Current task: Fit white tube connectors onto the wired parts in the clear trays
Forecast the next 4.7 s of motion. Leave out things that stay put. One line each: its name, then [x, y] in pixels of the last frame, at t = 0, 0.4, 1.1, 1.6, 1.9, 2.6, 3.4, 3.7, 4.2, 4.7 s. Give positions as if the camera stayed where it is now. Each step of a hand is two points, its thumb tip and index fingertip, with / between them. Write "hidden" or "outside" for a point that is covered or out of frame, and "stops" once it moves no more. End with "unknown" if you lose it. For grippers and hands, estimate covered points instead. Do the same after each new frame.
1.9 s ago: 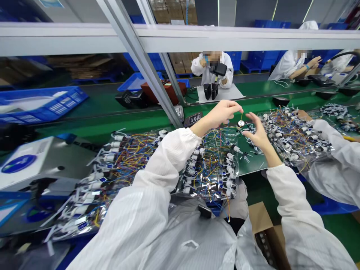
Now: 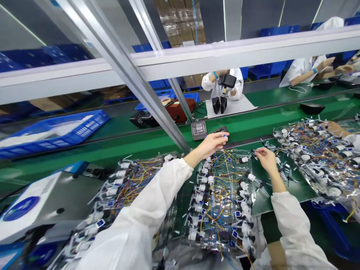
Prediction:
white and black pump with coloured wires: [244, 160] [246, 150] [239, 153] [240, 153] [240, 154] [239, 154] [241, 155] [242, 156] [241, 152] [240, 156]
left hand: [227, 138]/[228, 134] [209, 120]/[208, 117] [240, 148]/[239, 147] [240, 150]/[240, 149] [241, 150]/[239, 148] [241, 152]/[240, 151] [241, 153]/[241, 151] [242, 153]/[241, 151] [240, 150]/[239, 151] [233, 158]/[233, 158]
right hand: [255, 153]/[256, 152] [257, 148]/[261, 146] [243, 149]/[241, 149] [243, 149]/[242, 151] [243, 150]/[242, 151] [242, 152]/[241, 152] [243, 151]/[244, 152] [243, 151]/[245, 153] [243, 150]/[243, 147] [244, 156]/[243, 147]

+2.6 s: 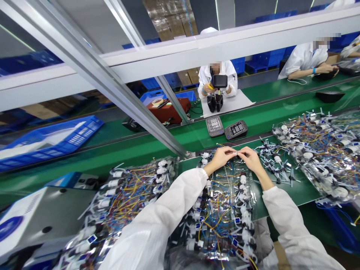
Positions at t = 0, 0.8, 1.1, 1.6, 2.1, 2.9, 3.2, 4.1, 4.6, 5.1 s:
white and black pump with coloured wires: hidden hidden hidden hidden hidden [251, 176] [280, 159] [327, 170] [273, 166] [239, 166]
left hand: [237, 154]/[237, 153] [238, 155]/[238, 153] [239, 155]/[238, 152] [237, 151]/[236, 152] [229, 162]/[229, 161] [244, 192]/[246, 168] [243, 180]/[243, 175] [225, 182]/[227, 177] [190, 136]/[192, 133] [229, 150]/[224, 147]
right hand: [239, 154]/[238, 154] [240, 152]/[242, 154] [240, 153]/[242, 154] [240, 152]/[240, 148] [241, 158]/[239, 148] [255, 177]/[258, 173] [304, 160]/[292, 159] outside [294, 159]/[296, 159] [254, 160]/[254, 160]

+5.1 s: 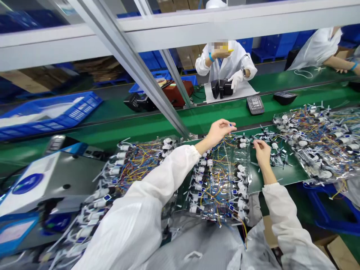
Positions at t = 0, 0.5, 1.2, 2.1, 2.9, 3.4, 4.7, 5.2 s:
white and black pump with coloured wires: hidden hidden hidden hidden hidden hidden [300, 138] outside
left hand: [236, 128]/[230, 126] [241, 143]/[241, 138] [242, 143]/[242, 139] [241, 146]/[242, 144] [239, 147]/[242, 144] [240, 145]/[241, 142] [247, 145]/[249, 140] [271, 141]/[265, 111]
right hand: [255, 143]/[255, 143] [244, 140]/[243, 139] [243, 141]/[246, 142] [240, 144]/[243, 145] [240, 145]/[242, 145] [248, 146]/[244, 144] [297, 135]/[296, 135] outside

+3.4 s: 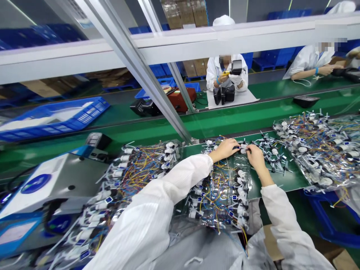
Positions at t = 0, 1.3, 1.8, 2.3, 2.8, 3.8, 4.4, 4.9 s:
white and black pump with coloured wires: hidden [298, 143] [351, 73] [256, 148] [242, 155] stops
left hand: [240, 150]/[241, 147] [246, 150]/[249, 145] [268, 146]/[262, 118] [188, 113]/[188, 115] [222, 135]/[222, 134] [239, 150]/[239, 147] stops
right hand: [247, 151]/[244, 149] [295, 140]/[294, 140] outside [262, 150]/[263, 150] [256, 159]/[256, 157] [240, 149]/[241, 146] [239, 151]/[240, 150] [240, 151]/[242, 149]

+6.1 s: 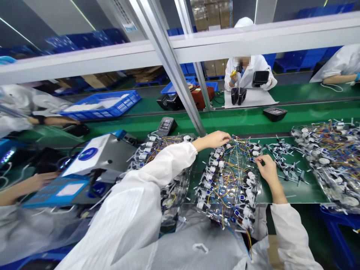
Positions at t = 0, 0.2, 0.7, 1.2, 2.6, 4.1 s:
left hand: [229, 140]/[231, 140] [225, 150]/[231, 148] [223, 148]/[224, 145] [225, 143]/[223, 144] [172, 154]/[178, 152] [213, 181]/[218, 179]
right hand: [258, 160]/[256, 160] [256, 162]/[255, 162] [256, 162]/[255, 162] [256, 162]/[255, 162] [256, 177]/[256, 176] [216, 182]/[216, 171]

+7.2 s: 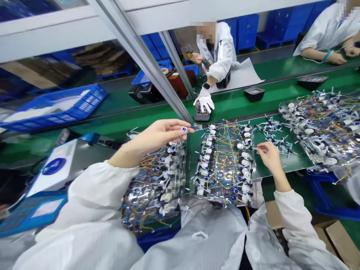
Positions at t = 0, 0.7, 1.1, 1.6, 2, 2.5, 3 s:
white and black pump with coloured wires: [242, 146] [249, 144] [248, 146] [247, 146] [247, 149] stops
left hand: [189, 133]/[192, 127] [244, 143]/[246, 141] [249, 146]/[250, 144] [248, 145]/[249, 144] [247, 148]/[248, 147] [245, 150]/[249, 148] [245, 151]/[248, 149]
right hand: [258, 147]/[257, 147] [256, 146]/[260, 144] [250, 145]/[251, 145] [249, 145]/[250, 146] [248, 147]/[249, 149] [249, 148]/[251, 148] [247, 149]/[250, 152]

